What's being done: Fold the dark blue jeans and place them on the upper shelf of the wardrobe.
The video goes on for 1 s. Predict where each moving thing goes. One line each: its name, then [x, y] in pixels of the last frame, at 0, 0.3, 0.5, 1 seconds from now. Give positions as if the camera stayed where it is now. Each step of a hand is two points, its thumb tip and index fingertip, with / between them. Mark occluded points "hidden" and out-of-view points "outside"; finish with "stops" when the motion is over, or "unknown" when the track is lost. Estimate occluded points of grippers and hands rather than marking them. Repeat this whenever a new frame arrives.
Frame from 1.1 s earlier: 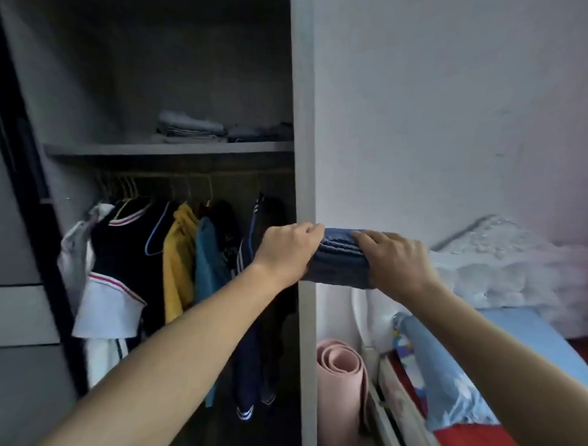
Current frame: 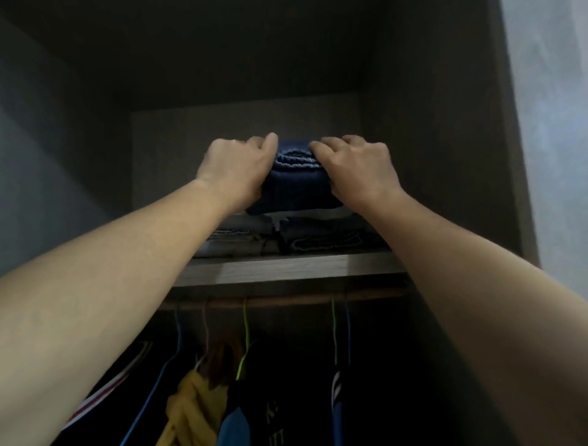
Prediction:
folded dark blue jeans: [296, 177] [305, 162] [318, 190] [319, 207]
left hand: [252, 177]/[261, 141] [267, 170]/[273, 142] [286, 202]/[294, 175] [289, 231]/[301, 207]
right hand: [335, 168]/[317, 141] [336, 156]/[319, 134] [341, 196]/[329, 173] [346, 218]/[332, 194]

